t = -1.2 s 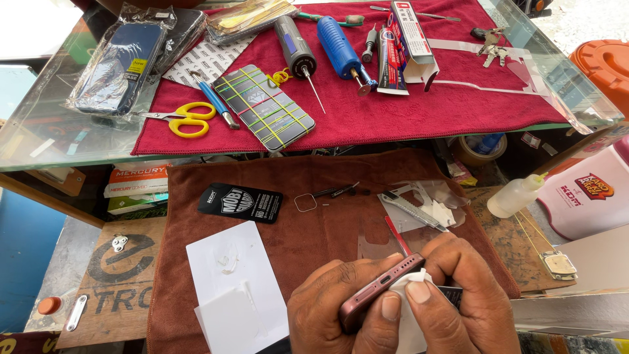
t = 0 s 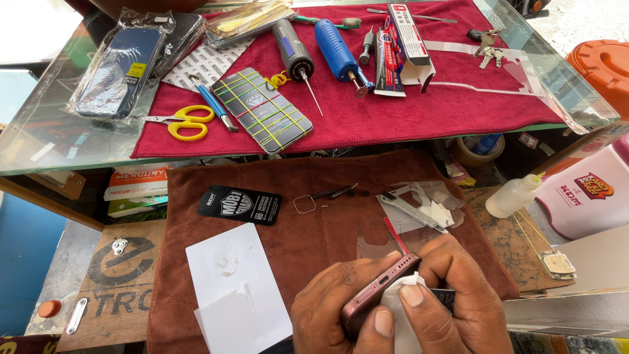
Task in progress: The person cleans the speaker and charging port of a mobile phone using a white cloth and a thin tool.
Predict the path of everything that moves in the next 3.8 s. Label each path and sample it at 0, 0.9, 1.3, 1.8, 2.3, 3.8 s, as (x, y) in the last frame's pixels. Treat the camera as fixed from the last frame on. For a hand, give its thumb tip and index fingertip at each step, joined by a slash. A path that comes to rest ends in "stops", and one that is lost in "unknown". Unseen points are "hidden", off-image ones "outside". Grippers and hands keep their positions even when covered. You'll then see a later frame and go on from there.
maroon smartphone: (380, 285) (378, 282) (378, 284) (380, 287) (384, 293) (366, 274)
white cloth: (404, 317) (406, 310) (407, 313) (408, 315) (410, 319) (398, 277)
thin black pry tool: (443, 297) (449, 290) (450, 294) (453, 297) (454, 298) (444, 256)
left hand: (390, 296)/(390, 259) (396, 288)/(391, 255) (390, 298)/(389, 261) (398, 299)/(394, 261) (397, 305)/(396, 266) (378, 269)/(389, 253)
right hand: (411, 288)/(420, 297) (419, 281)/(425, 288) (420, 283)/(430, 294) (422, 287)/(432, 297) (425, 291)/(435, 302) (406, 258)/(418, 246)

